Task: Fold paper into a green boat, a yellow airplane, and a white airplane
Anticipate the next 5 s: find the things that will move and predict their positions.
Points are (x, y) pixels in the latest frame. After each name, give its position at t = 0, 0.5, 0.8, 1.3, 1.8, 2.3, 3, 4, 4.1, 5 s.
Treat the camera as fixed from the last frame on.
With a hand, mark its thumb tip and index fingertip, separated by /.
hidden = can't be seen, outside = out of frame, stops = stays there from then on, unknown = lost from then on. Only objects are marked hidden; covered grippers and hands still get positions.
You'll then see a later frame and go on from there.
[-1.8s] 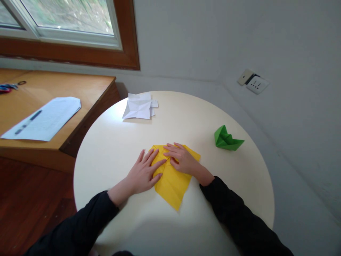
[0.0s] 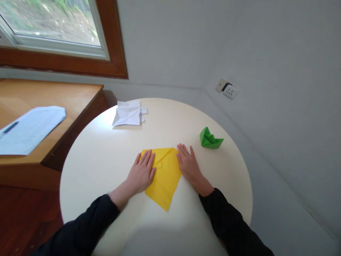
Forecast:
yellow paper sheet: (165, 176) (162, 173) (160, 173) (157, 170) (155, 170) (154, 174) (154, 191) stops
left hand: (155, 167)/(155, 155) (147, 166)/(154, 159) (144, 168)/(153, 162) (137, 173)/(147, 162) (141, 189)/(148, 173) (141, 193)/(148, 177) (144, 212)/(148, 189) (143, 213)/(147, 208) (142, 214)/(145, 213) (142, 213)/(148, 201)
right hand: (176, 155)/(174, 148) (151, 208)/(149, 181) (153, 203)/(148, 182) (146, 199)/(139, 183) (144, 204)/(140, 185) (156, 198)/(150, 182) (159, 220)/(148, 208) (164, 209)/(162, 209) (165, 208)/(165, 210) (172, 211)/(167, 212)

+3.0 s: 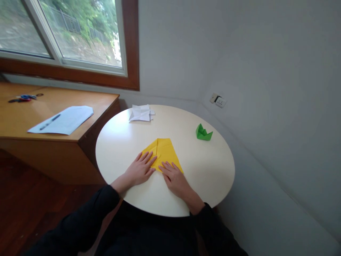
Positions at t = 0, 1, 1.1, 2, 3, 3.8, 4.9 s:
left hand: (155, 168)/(157, 157) (154, 168)/(157, 168) (154, 168)/(155, 170) (154, 168)/(157, 162) (149, 161)/(151, 151) (147, 162)/(150, 152) (155, 166)/(155, 161)
right hand: (165, 173)/(157, 167) (168, 167)/(167, 168) (169, 166)/(169, 168) (174, 166)/(171, 166) (175, 165)/(182, 148) (176, 164)/(185, 148) (176, 163)/(174, 162)

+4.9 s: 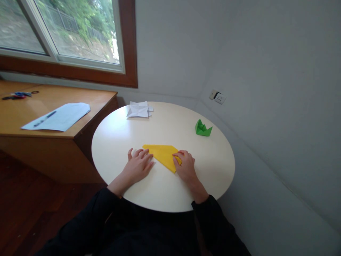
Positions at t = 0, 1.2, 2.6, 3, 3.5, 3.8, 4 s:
yellow paper sheet: (164, 156) (164, 146) (168, 145) (168, 146) (166, 142) stops
left hand: (152, 162)/(153, 157) (163, 155)/(162, 155) (161, 136)/(161, 131) (160, 135)/(163, 132) (154, 133)/(158, 130) stops
right hand: (175, 159)/(172, 157) (167, 139)/(167, 132) (170, 139)/(167, 139) (167, 139)/(164, 139) (165, 142)/(159, 138) (162, 146)/(157, 139) (160, 146)/(156, 139)

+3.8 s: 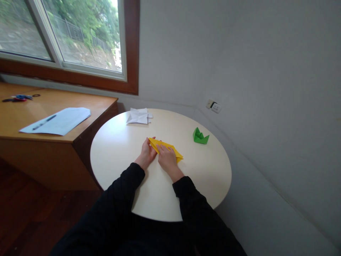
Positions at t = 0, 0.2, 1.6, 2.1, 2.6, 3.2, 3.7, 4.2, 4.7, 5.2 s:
yellow paper sheet: (166, 148) (166, 148) (160, 152) (163, 160) (164, 159) (164, 158) (174, 145) (164, 142) stops
left hand: (150, 138)/(155, 137) (151, 138)/(155, 138) (147, 135)/(150, 135) (157, 137)/(159, 139) (164, 143)/(163, 144) (165, 144)/(164, 146) (158, 140)/(158, 137) (157, 134)/(162, 135) (162, 142)/(166, 136) (163, 142)/(163, 138)
right hand: (160, 153)/(156, 145) (159, 153)/(155, 145) (179, 141)/(174, 141) (163, 152)/(162, 148) (162, 152)/(163, 148) (163, 151)/(165, 147) (176, 142)/(175, 141) (167, 147)/(164, 146) (165, 147)/(163, 144) (169, 145)/(167, 142)

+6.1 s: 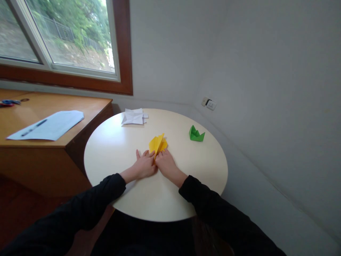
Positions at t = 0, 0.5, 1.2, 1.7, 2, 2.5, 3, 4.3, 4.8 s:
yellow paper sheet: (158, 145) (157, 147) (160, 155) (162, 157) (160, 155) (158, 151) stops
left hand: (155, 165)/(160, 158) (149, 160)/(152, 161) (141, 155)/(145, 155) (147, 156)/(150, 157) (145, 154)/(146, 157) (142, 151)/(146, 147) (146, 155)/(150, 157) (150, 153)/(150, 157) (149, 154)/(148, 156)
right hand: (157, 158)/(155, 158) (154, 160)/(153, 159) (167, 152)/(174, 139) (166, 157)/(166, 151) (174, 153)/(175, 146) (171, 156)/(169, 154) (163, 159)/(160, 156) (160, 152)/(158, 152) (162, 149)/(162, 152)

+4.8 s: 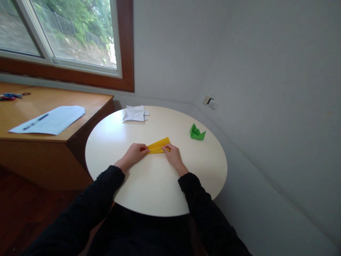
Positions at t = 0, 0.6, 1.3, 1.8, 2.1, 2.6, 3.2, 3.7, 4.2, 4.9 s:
yellow paper sheet: (159, 146) (160, 146) (159, 148) (155, 147) (155, 146) (159, 148) (158, 150) (158, 152) (152, 161) (150, 163)
left hand: (149, 150)/(148, 153) (148, 151)/(147, 152) (147, 152)/(147, 154) (142, 153)/(140, 157) (142, 153)/(140, 156) (143, 152)/(143, 157) (140, 152)/(142, 152) (137, 152)/(141, 153) (133, 152)/(136, 152) (132, 152)/(137, 152)
right hand: (162, 146)/(162, 150) (171, 143)/(170, 145) (160, 149)/(159, 152) (159, 151)/(159, 155) (159, 151)/(159, 155) (174, 144)/(172, 146) (178, 143)/(178, 140) (182, 142)/(181, 140) (166, 150)/(161, 153) (163, 159)/(160, 156)

